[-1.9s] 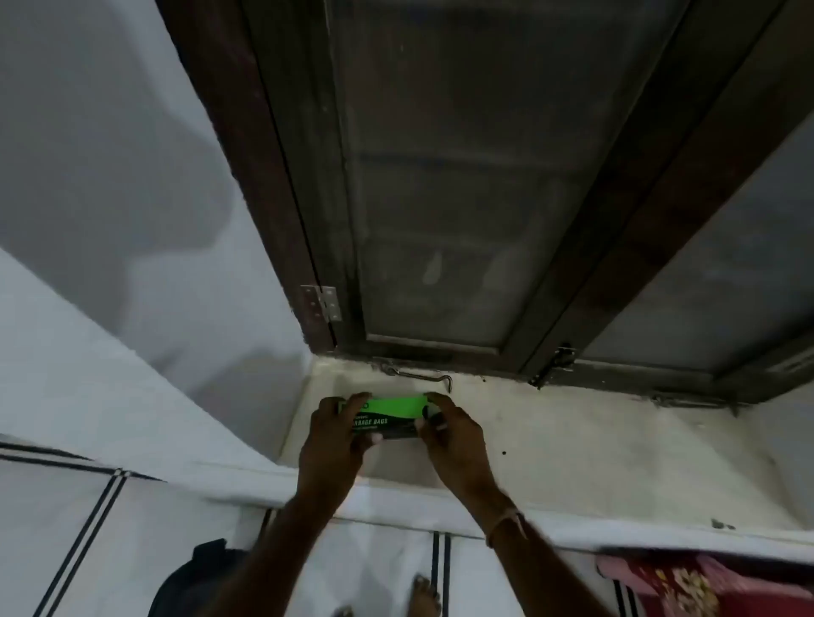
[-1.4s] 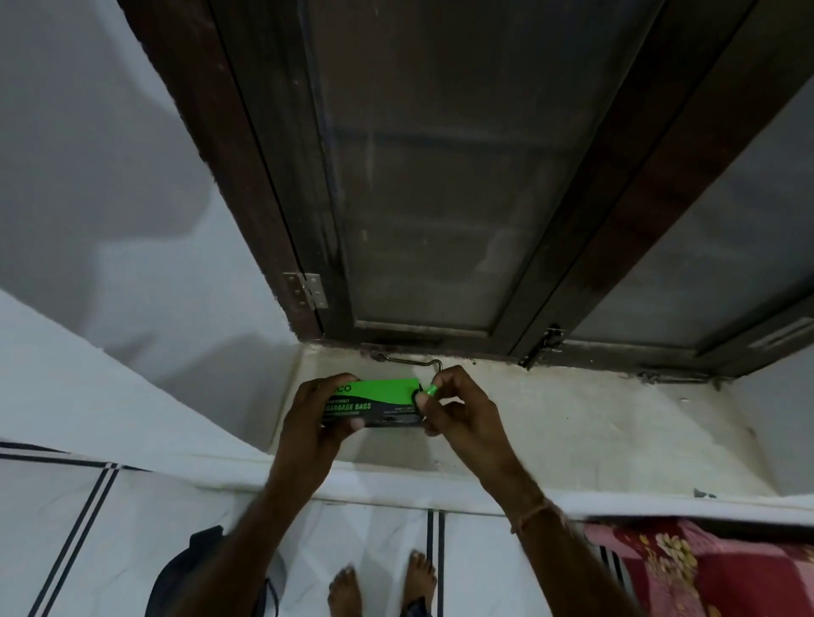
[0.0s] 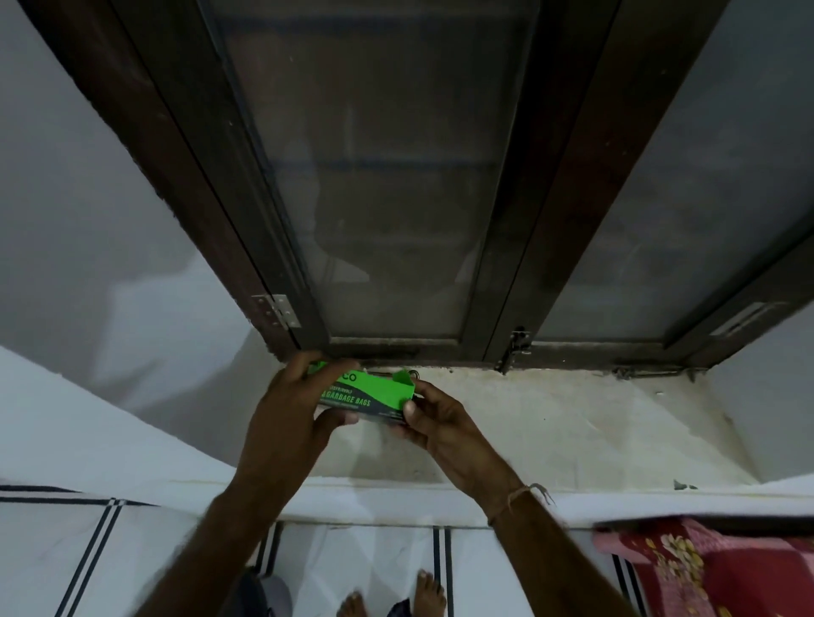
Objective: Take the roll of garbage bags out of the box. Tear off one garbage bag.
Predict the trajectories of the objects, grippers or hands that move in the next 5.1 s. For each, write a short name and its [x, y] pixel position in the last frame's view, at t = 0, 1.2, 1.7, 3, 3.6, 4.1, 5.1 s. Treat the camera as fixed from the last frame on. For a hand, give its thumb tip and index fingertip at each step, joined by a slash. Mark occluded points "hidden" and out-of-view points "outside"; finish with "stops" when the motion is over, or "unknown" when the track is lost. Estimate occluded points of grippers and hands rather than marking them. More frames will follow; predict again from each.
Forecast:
green and black garbage bag box: [362, 393] [336, 416] stops
roll of black garbage bags: hidden [395, 396] [388, 432] [368, 455] [375, 459] [345, 467] [326, 496]
left hand: [351, 418]/[352, 368] [382, 400]/[388, 385] [370, 415]/[387, 410] [384, 418]/[406, 417] [368, 411]/[396, 417] [344, 417]/[373, 419] [337, 442]/[366, 441]
right hand: [405, 406]/[397, 381] [409, 409]/[408, 390] [402, 412]/[400, 420] [422, 392]/[411, 418] [425, 399]/[412, 419] [400, 411]/[395, 430] [374, 429]/[377, 453]

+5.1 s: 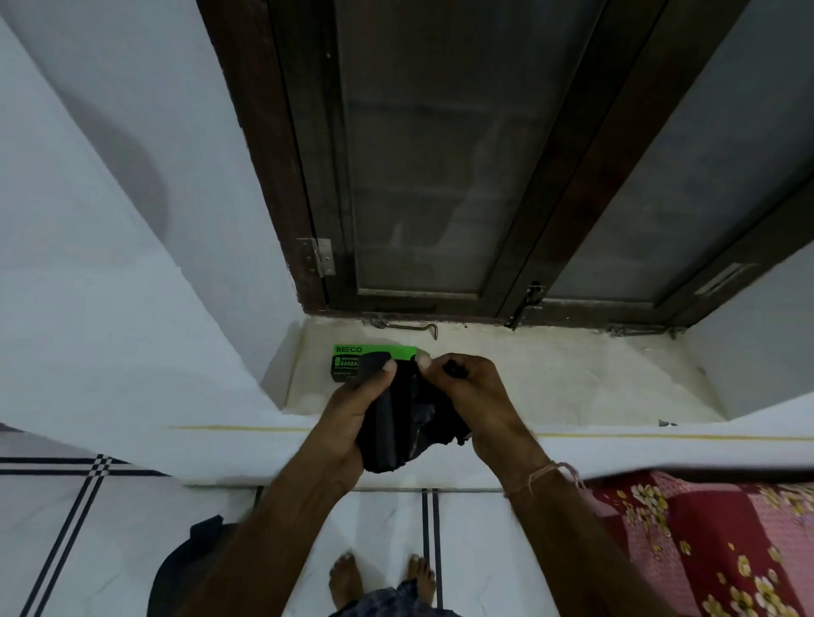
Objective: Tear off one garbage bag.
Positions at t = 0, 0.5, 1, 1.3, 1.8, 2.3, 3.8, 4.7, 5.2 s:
roll of black garbage bags: [379, 413] [402, 416] [402, 413] [422, 417] [413, 427] [423, 438] [422, 422] [423, 419] [407, 417]
single black garbage bag: hidden hidden hidden hidden hidden hidden [470, 421] [466, 429] [459, 436]
left hand: [393, 364]/[411, 369] [409, 361]/[427, 367] [405, 361]/[429, 365] [416, 364]/[438, 365] [413, 368]/[439, 368] [425, 380]/[448, 381] [418, 370]/[429, 371] [390, 367]/[422, 372] [382, 361]/[415, 374]
right hand: [423, 356]/[422, 379] [448, 352]/[446, 373] [458, 365]/[454, 381] [451, 358]/[436, 382] [447, 372]/[440, 383] [444, 387]/[439, 389] [447, 379]/[441, 386] [449, 385]/[436, 402] [439, 385]/[416, 390]

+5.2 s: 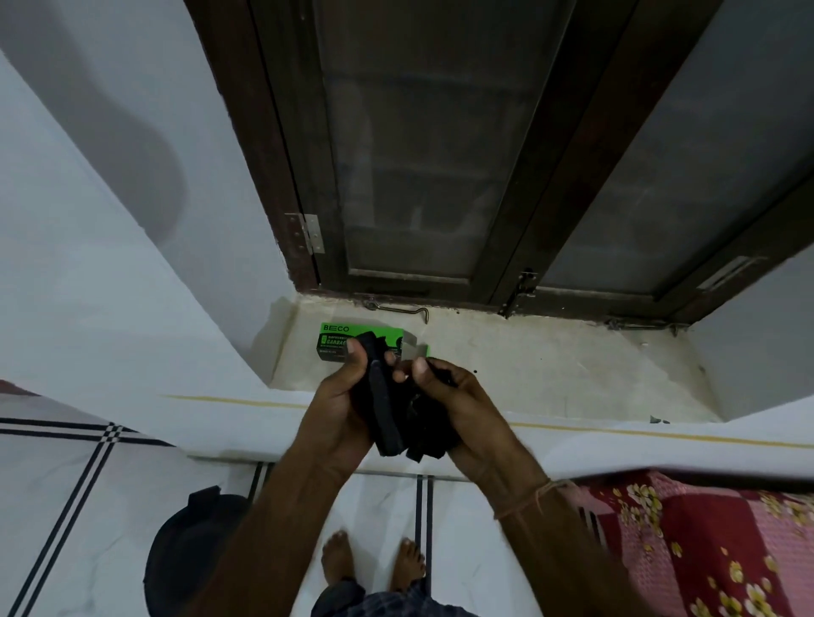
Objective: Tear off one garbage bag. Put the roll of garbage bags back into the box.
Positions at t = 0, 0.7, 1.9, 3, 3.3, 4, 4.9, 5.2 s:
green and black garbage bag box: [354, 340] [354, 340] [354, 340] [361, 340] [366, 334] [398, 346] [377, 350] [377, 354]
roll of black garbage bags: [379, 394] [364, 406] [341, 369] [443, 352] [450, 351] [464, 348] hidden hidden
single black garbage bag: [430, 416] [418, 423] [449, 413] [470, 410] [482, 409] [453, 385] [449, 391] [442, 398]
left hand: [357, 338]/[391, 353] [359, 344]/[386, 373] [334, 318]/[350, 327] [372, 367]/[344, 313] [361, 350]/[352, 318] [395, 371]/[385, 331] [372, 376]/[360, 335] [372, 381]/[359, 337]
right hand: [412, 364]/[390, 369] [405, 373]/[408, 391] [440, 351]/[435, 375] [454, 368]/[454, 341] [466, 366]/[466, 338] [453, 341]/[454, 333] [453, 346]/[452, 329] [436, 352]/[436, 335]

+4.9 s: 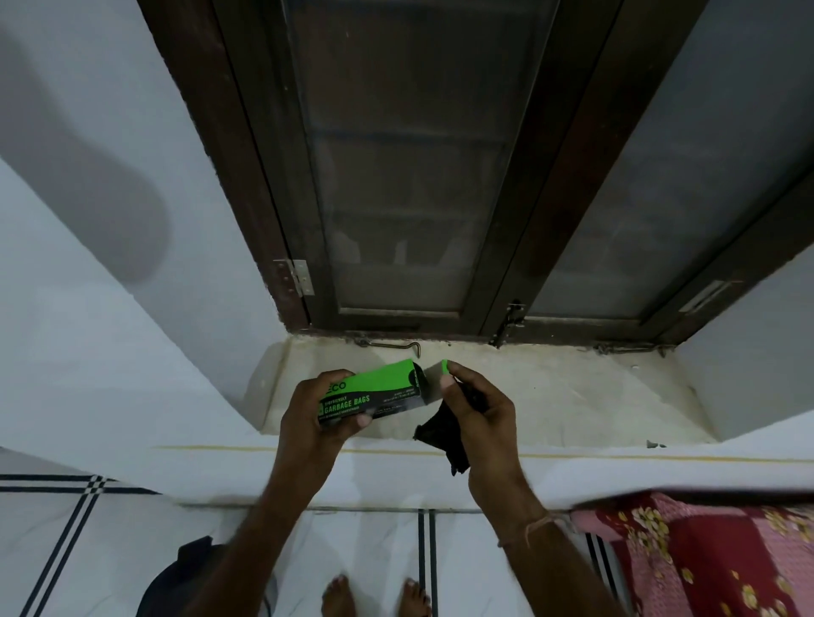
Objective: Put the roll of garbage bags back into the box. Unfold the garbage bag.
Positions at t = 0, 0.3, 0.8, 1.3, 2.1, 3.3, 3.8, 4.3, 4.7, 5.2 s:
single black garbage bag: [444, 431] [437, 439] [421, 440] [416, 429] [267, 580] hidden hidden hidden hidden hidden
left hand: [366, 419]/[352, 378] [366, 425]/[351, 381] [362, 415]/[347, 378] [358, 407]/[342, 361] [201, 537]/[222, 537] unknown
right hand: [445, 385]/[443, 367] [429, 392]/[428, 374] [406, 397]/[409, 376] [402, 390]/[407, 377] [289, 533]/[292, 545] unknown

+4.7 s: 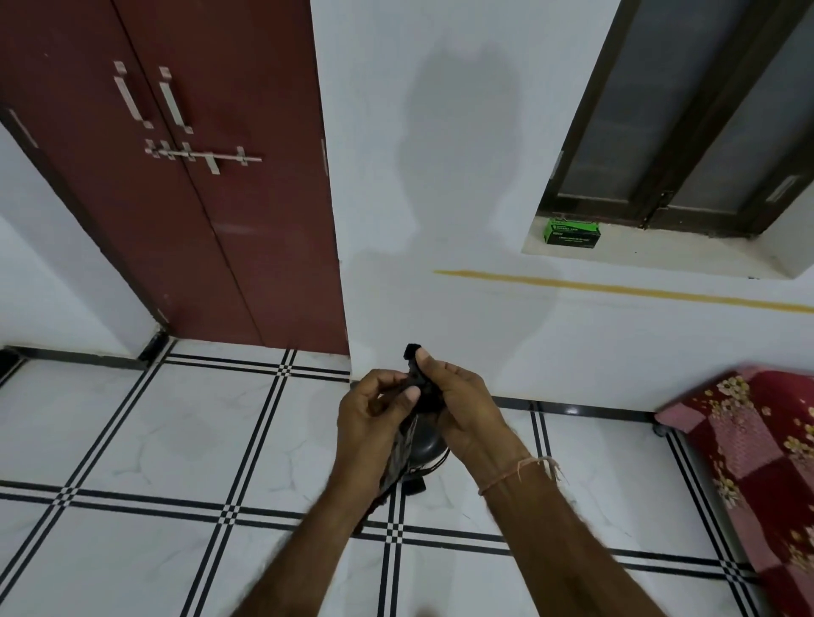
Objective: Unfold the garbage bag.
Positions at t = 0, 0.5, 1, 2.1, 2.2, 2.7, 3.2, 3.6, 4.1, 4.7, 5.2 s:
single black garbage bag: [408, 422] [422, 396] [422, 407] [438, 396] [432, 386] [429, 389] [435, 411] [442, 410] [440, 434] [415, 418] [399, 389]
left hand: [414, 390]/[412, 381] [393, 365]/[396, 379] [384, 360]/[378, 341] [421, 364]/[430, 369] [401, 360]/[409, 363] [361, 355]/[394, 364] [420, 352]/[434, 366] [386, 389]/[380, 404] [407, 377]/[410, 392] [368, 361]/[382, 374] [346, 374]/[352, 380]
right hand: [417, 353]/[409, 368] [447, 354]/[432, 363] [462, 331]/[455, 356] [457, 356]/[452, 367] [464, 355]/[461, 365] [500, 334]/[482, 344] [428, 370]/[435, 371] [515, 335]/[488, 360] [455, 354]/[443, 376] [424, 369]/[421, 366] [405, 359]/[443, 321]

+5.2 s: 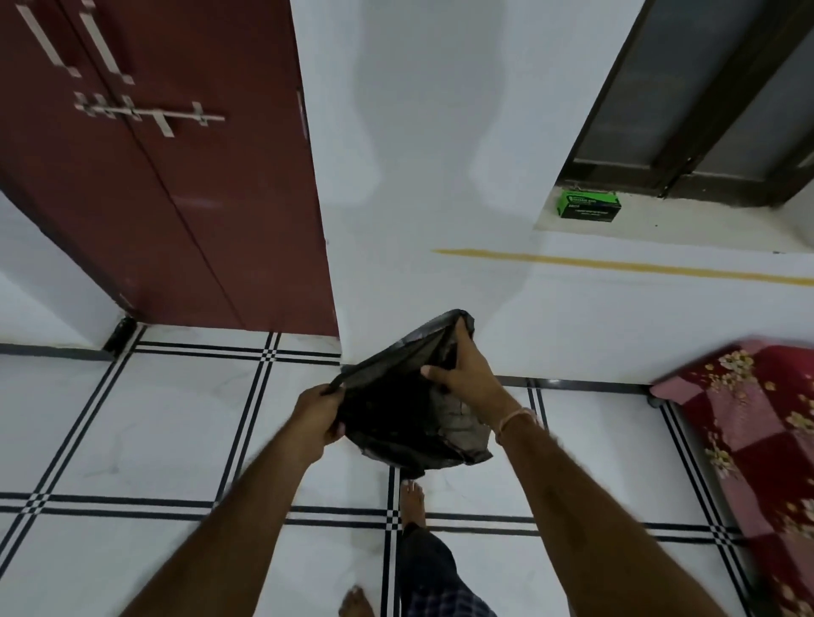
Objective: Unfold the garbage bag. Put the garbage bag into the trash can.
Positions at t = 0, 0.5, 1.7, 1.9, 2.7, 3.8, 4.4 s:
single black garbage bag: [410, 403] [405, 374] [458, 439] [448, 410] [410, 407] stops
left hand: [345, 388]/[352, 395] [345, 353]/[362, 359] [430, 443]/[441, 451] [398, 405]/[409, 408] [379, 395]/[385, 401] [362, 393]/[363, 383] [364, 398]/[366, 392]
right hand: [417, 370]/[456, 319] [421, 328]/[427, 319] [490, 395]/[478, 407] [493, 369]/[473, 380] [436, 374]/[422, 387] [434, 366]/[429, 364] [439, 379]/[440, 376]

